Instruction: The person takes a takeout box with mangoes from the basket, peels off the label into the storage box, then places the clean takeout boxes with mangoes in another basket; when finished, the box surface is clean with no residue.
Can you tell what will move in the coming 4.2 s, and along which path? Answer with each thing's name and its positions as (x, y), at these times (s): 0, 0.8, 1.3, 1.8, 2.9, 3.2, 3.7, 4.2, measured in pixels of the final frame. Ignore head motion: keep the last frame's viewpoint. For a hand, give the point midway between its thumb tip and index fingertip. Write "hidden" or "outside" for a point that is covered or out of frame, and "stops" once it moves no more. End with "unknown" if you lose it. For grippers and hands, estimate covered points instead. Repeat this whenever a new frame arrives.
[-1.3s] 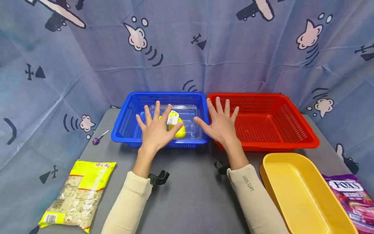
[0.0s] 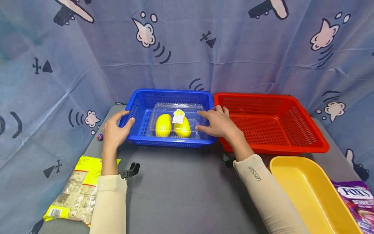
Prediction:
clear plastic takeout box with two mangoes: (178, 121) (177, 121) (174, 121) (174, 121) (172, 119) (178, 116) (179, 115) (183, 106)
small white and yellow mango label: (178, 116) (177, 117) (173, 116) (173, 117) (171, 114) (174, 113) (176, 112) (182, 101)
right hand: (203, 121) (203, 121) (201, 121) (201, 120) (197, 114) (201, 110) (203, 109) (213, 102)

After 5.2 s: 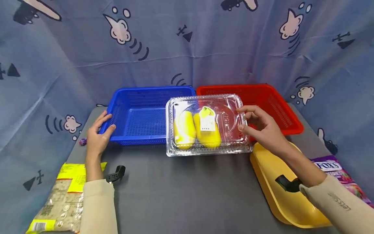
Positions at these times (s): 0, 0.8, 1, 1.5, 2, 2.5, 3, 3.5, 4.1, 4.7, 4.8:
clear plastic takeout box with two mangoes: (207, 125) (210, 175) (212, 178) (211, 176) (209, 175) (216, 175) stops
small white and yellow mango label: (207, 120) (207, 168) (206, 170) (208, 169) (207, 166) (213, 168) stops
left hand: (120, 120) (120, 120) (120, 119) (120, 119) (119, 119) (119, 119) (120, 119) (120, 114) (190, 135) (206, 159) (206, 159)
right hand: (244, 119) (244, 160) (243, 164) (241, 167) (232, 152) (243, 159) (246, 160) (252, 154) (225, 153) (218, 159) (218, 159)

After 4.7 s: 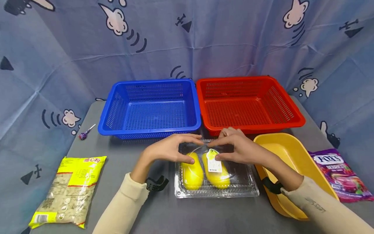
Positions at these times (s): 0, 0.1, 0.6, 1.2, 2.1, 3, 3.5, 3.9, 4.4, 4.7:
small white and yellow mango label: (214, 161) (214, 161) (214, 163) (215, 163) (246, 152) (268, 156) stops
right hand: (218, 154) (217, 154) (218, 154) (223, 152) (255, 143) (279, 151) (276, 152) (273, 153) stops

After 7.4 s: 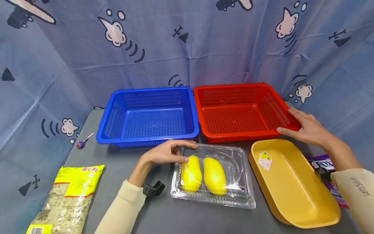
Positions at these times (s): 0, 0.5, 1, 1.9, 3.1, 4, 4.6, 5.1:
clear plastic takeout box with two mangoes: (213, 175) (210, 183) (211, 185) (239, 119) (236, 110) (235, 113) stops
left hand: (199, 154) (197, 158) (195, 155) (212, 104) (224, 97) (223, 102) stops

